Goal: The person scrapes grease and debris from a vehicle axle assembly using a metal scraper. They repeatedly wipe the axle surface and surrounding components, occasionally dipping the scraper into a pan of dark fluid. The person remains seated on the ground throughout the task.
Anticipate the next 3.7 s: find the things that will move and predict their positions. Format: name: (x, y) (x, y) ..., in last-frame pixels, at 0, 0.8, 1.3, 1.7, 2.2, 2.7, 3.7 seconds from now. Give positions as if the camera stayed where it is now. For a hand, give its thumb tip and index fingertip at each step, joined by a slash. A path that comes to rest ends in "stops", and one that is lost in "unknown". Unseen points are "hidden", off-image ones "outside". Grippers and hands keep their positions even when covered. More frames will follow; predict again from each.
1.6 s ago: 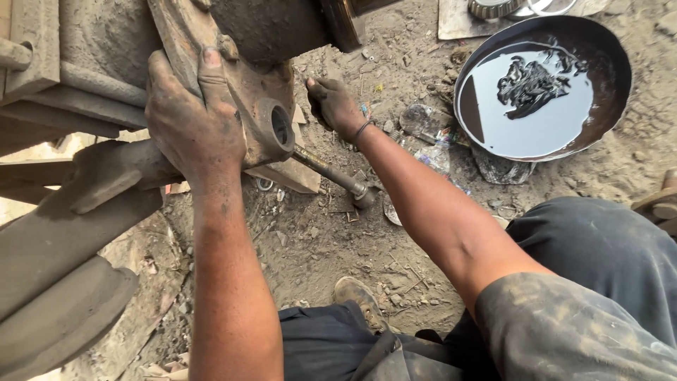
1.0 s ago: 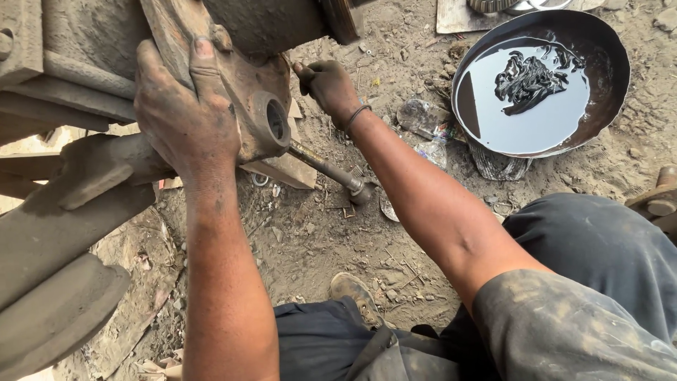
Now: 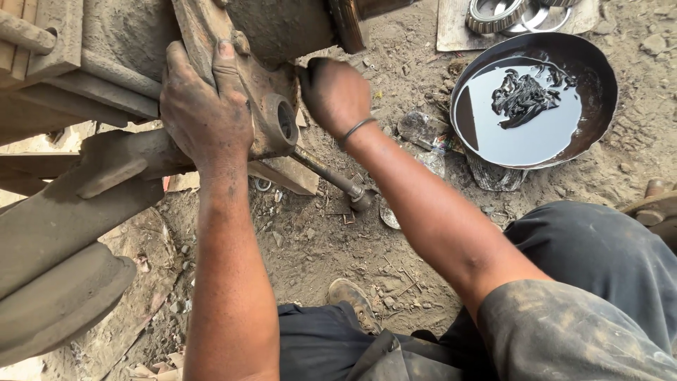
thin metal scraper blade: (296, 70) (291, 95) (298, 77) (289, 72) (296, 72) (300, 78) (308, 91)
left hand: (222, 42)/(197, 48) (219, 45)/(183, 42) (222, 44)/(191, 46) (220, 45)/(189, 47) (216, 48)/(188, 47) (218, 47)/(183, 40) (229, 58)/(204, 45)
right hand: (300, 66)/(314, 86) (309, 120)/(302, 101) (318, 96)/(313, 92) (318, 92)/(302, 78) (321, 88)/(305, 76) (308, 103)/(304, 87) (318, 93)/(312, 79)

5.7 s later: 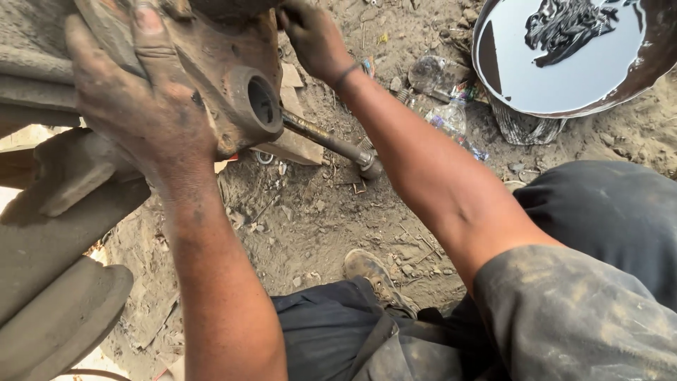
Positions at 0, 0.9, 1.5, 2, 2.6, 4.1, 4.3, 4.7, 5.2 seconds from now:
thin metal scraper blade: hidden hidden (286, 35) (286, 35) (294, 43) (306, 136) (318, 148) (317, 162) (300, 163)
left hand: (150, 35)/(90, 18) (146, 31)/(81, 15) (154, 42)/(107, 23) (154, 49)/(102, 21) (162, 41)/(103, 25) (177, 52)/(129, 37) (182, 55)/(119, 43) (173, 179)/(138, 160) (295, 166)/(300, 163)
right hand: (268, 4)/(264, 7) (275, 7)/(276, 9) (286, 30)/(285, 25) (289, 28)/(285, 23) (296, 38)/(300, 57) (315, 142)/(314, 151) (330, 155)/(331, 159) (330, 172)/(331, 169) (311, 179)/(315, 179)

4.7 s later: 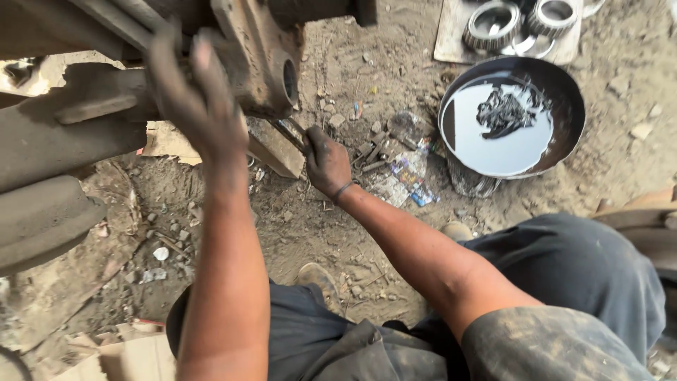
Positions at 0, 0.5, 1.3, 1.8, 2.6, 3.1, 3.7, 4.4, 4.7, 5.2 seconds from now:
thin metal scraper blade: (297, 127) (284, 122) (291, 119) (292, 123) (287, 129) (283, 123) (278, 123) (282, 124) (276, 122) (278, 127)
left hand: (203, 56)/(176, 41) (279, 122)/(284, 121) (285, 122)/(291, 132) (286, 125)/(293, 135) (284, 134)/(291, 140) (280, 137)/(283, 134) (281, 131)/(283, 135) (286, 131)/(289, 128) (282, 131)/(285, 133) (279, 135)/(278, 131)
right hand: (306, 138)/(307, 137) (289, 138)/(292, 142) (298, 142)/(295, 135) (298, 144)/(299, 145) (294, 145)/(293, 134) (297, 150)/(293, 133) (290, 151)/(285, 138) (303, 153)/(298, 136) (297, 149)/(293, 132) (293, 151)/(291, 147)

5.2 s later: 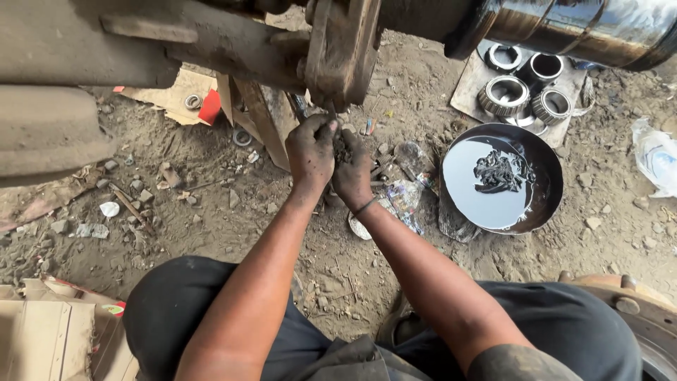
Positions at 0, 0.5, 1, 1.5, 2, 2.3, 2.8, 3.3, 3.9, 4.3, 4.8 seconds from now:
thin metal scraper blade: (332, 112) (339, 124) (332, 116) (341, 118) (344, 120) (346, 119) (342, 123) (348, 124) (383, 92) (381, 84) (373, 107)
left hand: (333, 120)/(332, 116) (338, 136)/(340, 139) (334, 128)/(332, 134) (341, 125)/(340, 138) (345, 129)/(349, 141) (351, 127)/(354, 138) (351, 132)/(357, 143) (344, 134)/(347, 131) (332, 121)/(333, 129) (337, 121)/(338, 129) (339, 123)/(341, 130)
right hand: (337, 142)/(334, 137) (330, 156)/(333, 145) (320, 162)/(317, 159) (343, 144)/(329, 166) (344, 147)/(331, 163) (348, 142)/(323, 148) (345, 148)/(325, 154) (350, 149)/(358, 144) (390, 115)/(395, 99) (407, 105)/(399, 80) (389, 119)/(387, 122)

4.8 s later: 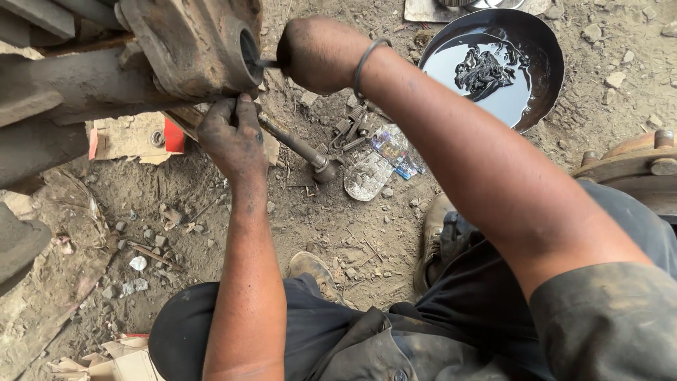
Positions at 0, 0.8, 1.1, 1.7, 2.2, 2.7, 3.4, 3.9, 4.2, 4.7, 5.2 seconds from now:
thin metal scraper blade: (268, 64) (257, 35) (257, 44) (261, 39) (284, 68) (267, 63) (261, 103) (273, 120) (280, 130) (272, 105) (275, 101)
left hand: (244, 99)/(252, 105) (243, 98)/(252, 109) (244, 98)/(252, 108) (246, 99)/(254, 108) (215, 110)/(205, 108) (210, 109)/(193, 101) (211, 112)/(208, 106) (259, 113)/(266, 107) (257, 111)/(269, 108) (262, 109)/(278, 107) (262, 106)/(276, 106)
right hand: (291, 68)/(294, 73) (271, 39)/(263, 56) (274, 49)/(264, 61) (296, 40)/(285, 42) (303, 76)/(295, 85) (275, 72)/(270, 87) (277, 105)/(271, 117) (280, 117)/(284, 111) (292, 124)/(289, 120) (294, 114)/(287, 119) (291, 110)/(287, 119)

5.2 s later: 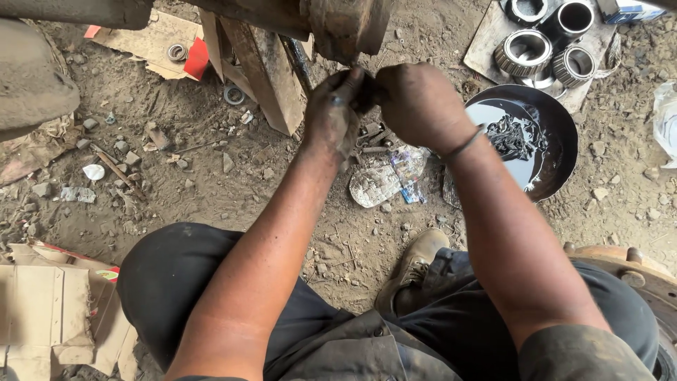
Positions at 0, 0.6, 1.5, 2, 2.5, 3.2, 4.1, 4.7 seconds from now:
thin metal scraper blade: (365, 72) (360, 71) (357, 71) (349, 74) (335, 52) (331, 61) (336, 66) hidden
left hand: (351, 70)/(360, 78) (348, 65)/(357, 75) (339, 62)/(355, 81) (340, 65)/(342, 80) (334, 60)/(330, 86) (336, 71)/(334, 91) (336, 76)/(338, 86) (338, 71)/(334, 90)
right hand: (377, 89)/(367, 96) (367, 90)/(365, 95) (364, 89)/(367, 92) (351, 87)/(347, 96) (336, 95)/(340, 97) (327, 112)/(338, 100) (336, 95)/(333, 98) (338, 89)/(339, 100)

